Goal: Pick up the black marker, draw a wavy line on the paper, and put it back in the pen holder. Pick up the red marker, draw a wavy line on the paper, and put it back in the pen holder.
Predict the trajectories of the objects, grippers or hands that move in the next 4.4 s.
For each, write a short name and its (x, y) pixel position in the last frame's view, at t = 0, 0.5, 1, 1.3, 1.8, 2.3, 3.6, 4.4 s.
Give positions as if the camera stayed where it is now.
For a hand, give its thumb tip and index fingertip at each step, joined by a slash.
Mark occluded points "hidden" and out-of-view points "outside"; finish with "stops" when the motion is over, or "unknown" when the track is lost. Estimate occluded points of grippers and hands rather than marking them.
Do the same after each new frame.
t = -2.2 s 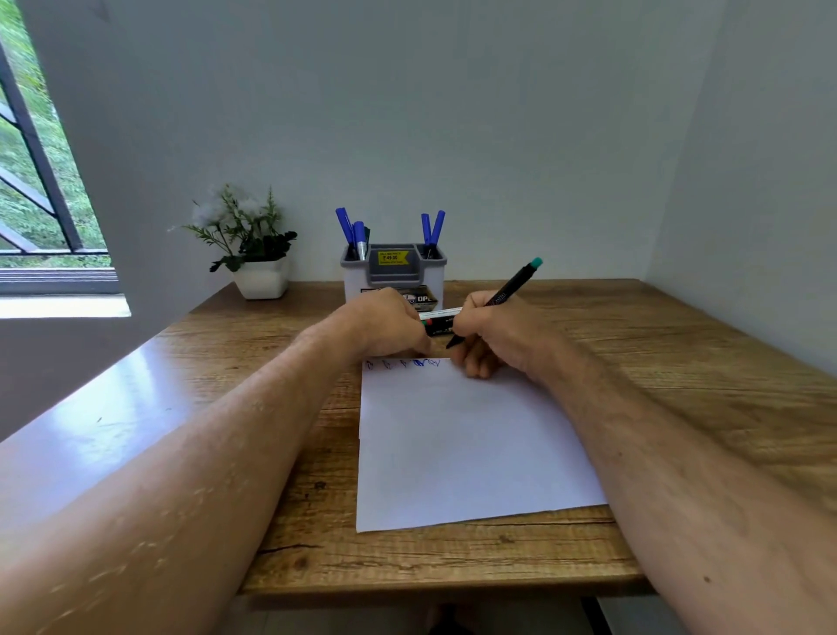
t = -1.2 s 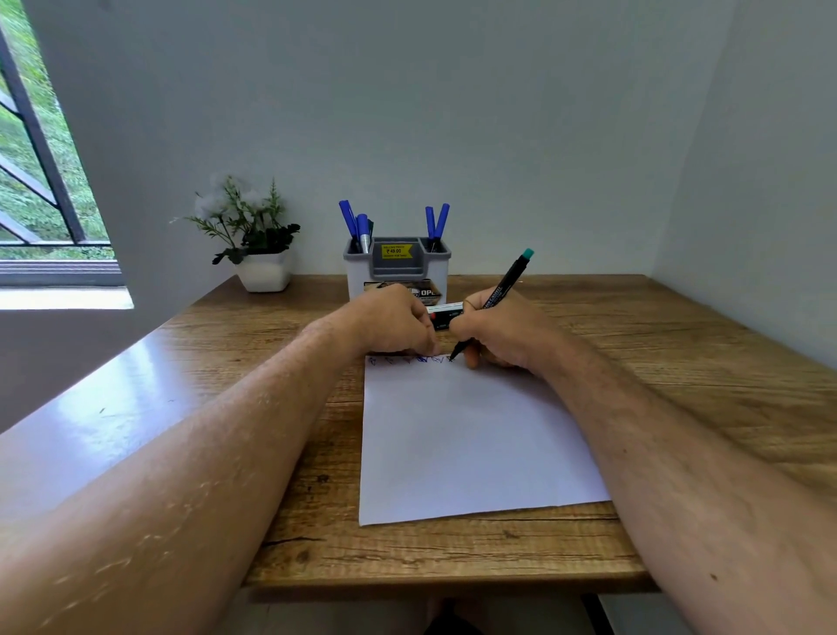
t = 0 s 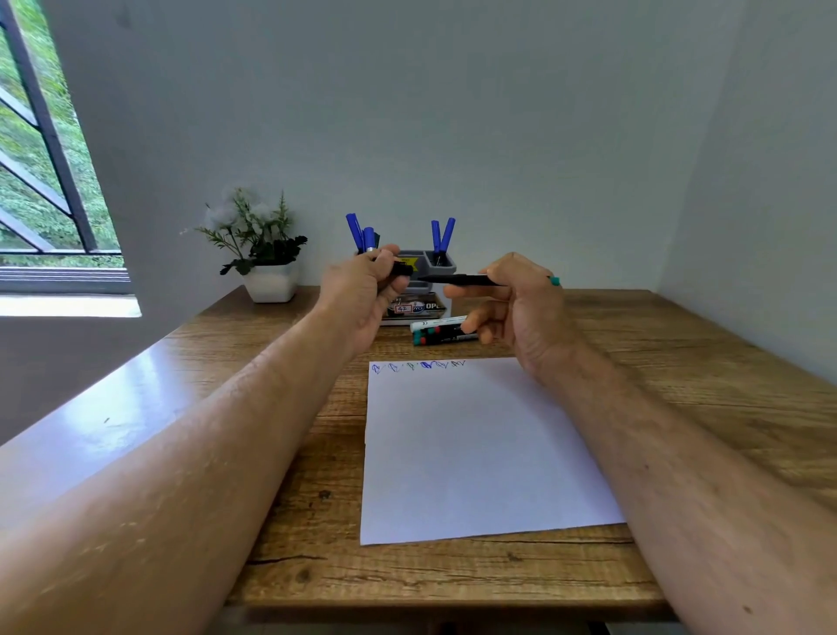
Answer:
black marker: (481, 280) (474, 278) (450, 280) (450, 286) (441, 272) (416, 225) hidden (430, 244)
left hand: (386, 260)/(396, 256) (398, 260)/(411, 256) (394, 245)/(396, 259) (399, 251)/(399, 260) (412, 252)/(401, 244) (416, 231)/(385, 166) (432, 251)/(444, 240) (448, 324)/(442, 318)
right hand: (488, 270)/(488, 281) (490, 269)/(488, 280) (445, 290)/(445, 271) (449, 282)/(459, 313) (454, 268)/(452, 312) (460, 262)/(461, 313) (477, 297)/(481, 327) (486, 306)/(474, 307)

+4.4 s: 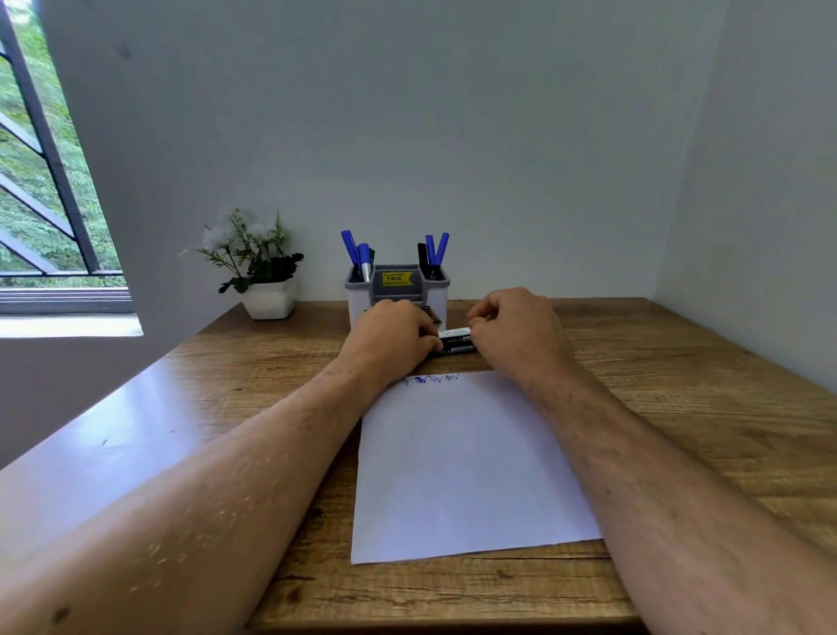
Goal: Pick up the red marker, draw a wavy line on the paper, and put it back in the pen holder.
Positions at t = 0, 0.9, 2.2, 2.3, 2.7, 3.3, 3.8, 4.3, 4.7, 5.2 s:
red marker: hidden (500, 295) (468, 288) (473, 289) (498, 298) (507, 322) (506, 323) (506, 323) (509, 321) (513, 294)
left hand: (442, 338)/(437, 332) (487, 337)/(470, 347) (396, 244)/(410, 243) (381, 253)/(398, 248) (425, 319)/(434, 331) (452, 365)/(429, 367) (458, 374)/(435, 368) (457, 375)/(440, 367) (457, 376)/(441, 369) (404, 298)/(435, 283)
right hand: (478, 319)/(467, 320) (496, 268)/(483, 277) (471, 286)/(466, 308) (477, 296)/(462, 280) (471, 318)/(466, 319) (468, 352)/(471, 361) (467, 357)/(467, 364) (467, 354)/(468, 364) (467, 349)/(472, 360) (463, 302)/(474, 299)

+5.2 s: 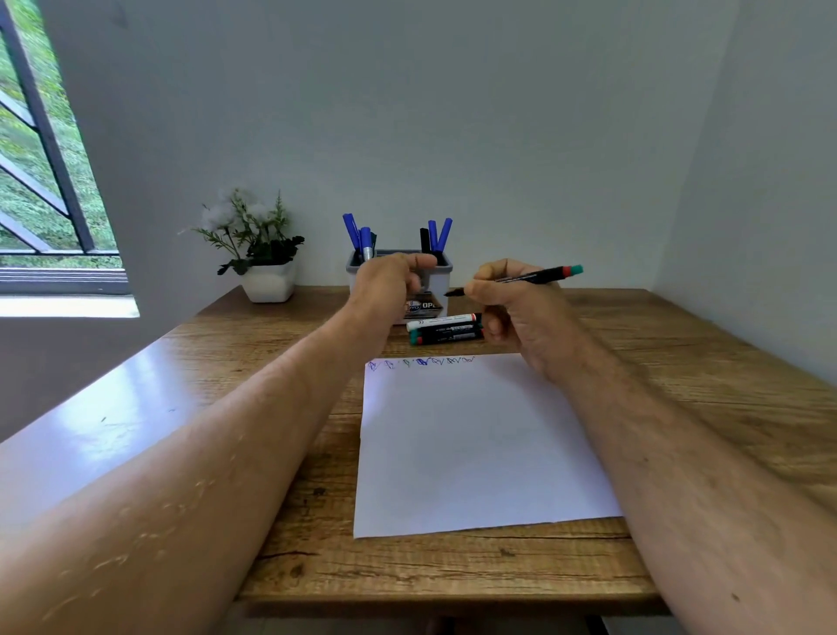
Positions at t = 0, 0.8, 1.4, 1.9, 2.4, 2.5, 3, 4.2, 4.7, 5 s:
red marker: (518, 279) (479, 278) (459, 276) (450, 291) (443, 280) (439, 276) (417, 209) hidden (429, 243) (429, 243)
red marker: hidden hidden hidden hidden hidden hidden (441, 337) (449, 334) (444, 347) (462, 284)
left hand: (407, 282)/(439, 268) (411, 264)/(424, 261) (405, 260)/(407, 263) (402, 265)/(404, 264) (437, 263)/(418, 236) (436, 259)/(414, 224) (420, 196)/(400, 140) (450, 238)/(453, 236) (447, 296)/(448, 298) (431, 236)/(435, 236)
right hand: (467, 287)/(479, 284) (480, 268)/(484, 275) (471, 274)/(470, 271) (471, 297)/(471, 300) (454, 292)/(458, 296) (461, 288)/(456, 295) (468, 305)/(453, 300) (485, 335)/(453, 320) (462, 343)/(449, 338) (480, 292)/(465, 289)

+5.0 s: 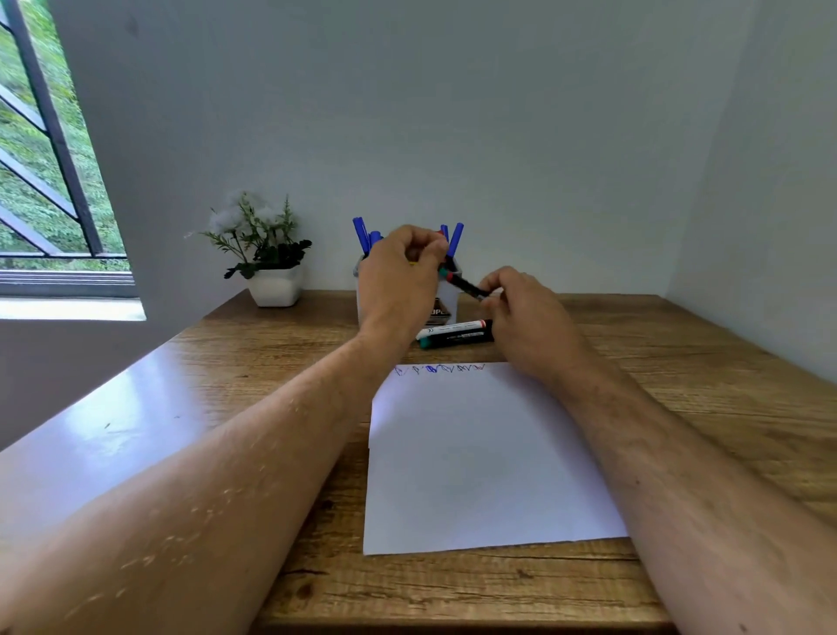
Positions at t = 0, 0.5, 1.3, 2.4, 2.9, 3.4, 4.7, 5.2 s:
red marker: (472, 289) (489, 270) (482, 309) (510, 259) (558, 322) (545, 326) (559, 307) (526, 296)
left hand: (442, 240)/(445, 240) (430, 268)/(443, 257) (440, 247)/(450, 243) (444, 303)/(481, 310) (482, 347)/(479, 349) (477, 366)/(483, 361) (453, 313)/(478, 315) (428, 268)/(425, 252)
right hand: (491, 297)/(476, 294) (471, 280)/(485, 262) (468, 272)/(448, 305) (501, 297)/(498, 281) (509, 335)/(512, 343) (499, 347)/(511, 358) (505, 320)/(520, 321) (525, 289)/(531, 296)

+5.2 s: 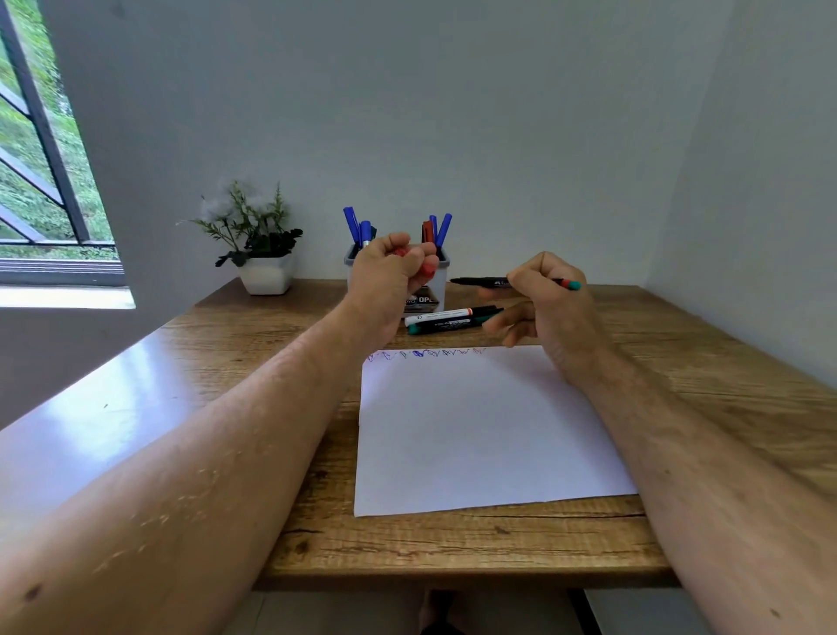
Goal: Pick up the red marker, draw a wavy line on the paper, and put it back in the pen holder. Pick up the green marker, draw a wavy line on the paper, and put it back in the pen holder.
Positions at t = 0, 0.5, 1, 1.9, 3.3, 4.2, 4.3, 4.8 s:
red marker: (510, 283) (500, 276) (490, 274) (474, 282) (439, 221) (449, 229) stops
left hand: (417, 257)/(414, 241) (422, 257)/(424, 251) (443, 263)/(447, 262) (437, 256)/(428, 251) (438, 227)/(423, 209) (445, 329)/(431, 315) (446, 328)/(430, 314) (442, 318)/(426, 301)
right hand: (509, 277)/(514, 283) (504, 267)/(517, 280) (494, 269)/(497, 275) (482, 278)/(478, 287) (459, 324)/(443, 336) (495, 293)/(475, 299) stops

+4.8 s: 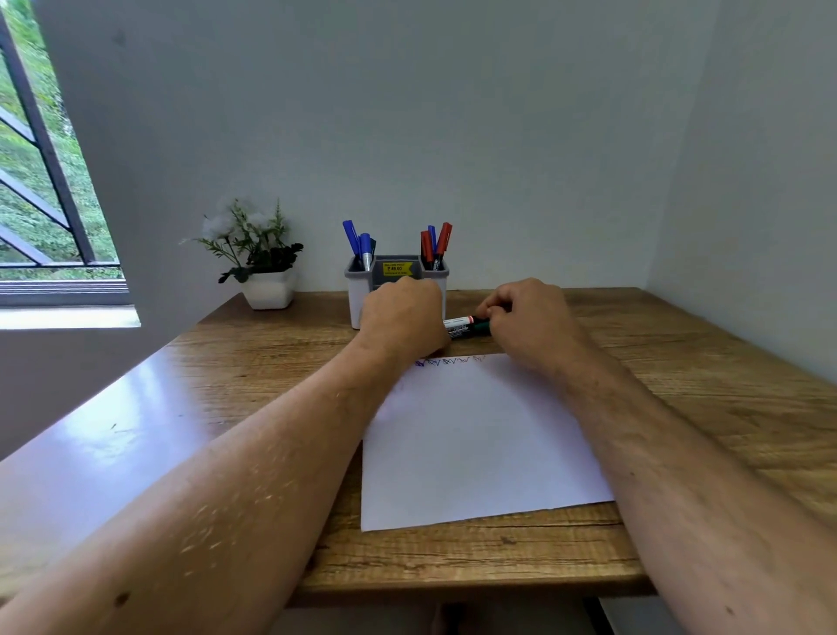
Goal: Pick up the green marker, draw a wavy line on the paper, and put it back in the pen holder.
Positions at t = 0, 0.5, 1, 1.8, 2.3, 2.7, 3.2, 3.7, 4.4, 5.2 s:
green marker: (467, 331) (499, 301) (493, 285) (493, 276) (522, 319) (552, 282) (534, 316) (531, 315) (535, 314) (529, 282)
left hand: (443, 327)/(426, 311) (499, 324)/(487, 332) (463, 258)/(461, 273) (448, 231)/(464, 243) (415, 246)/(434, 249) (482, 369)/(476, 345) (475, 381)/(483, 356) (474, 381)/(484, 358) (473, 378)/(479, 358) (420, 274)/(432, 266)
right hand: (498, 306)/(479, 310) (491, 274)/(484, 287) (486, 272)/(476, 284) (474, 259)/(485, 313) (504, 296)/(491, 277) (512, 308)/(506, 318) (495, 330)/(503, 341) (489, 328)/(503, 345) (495, 324)/(510, 335) (507, 264)/(491, 273)

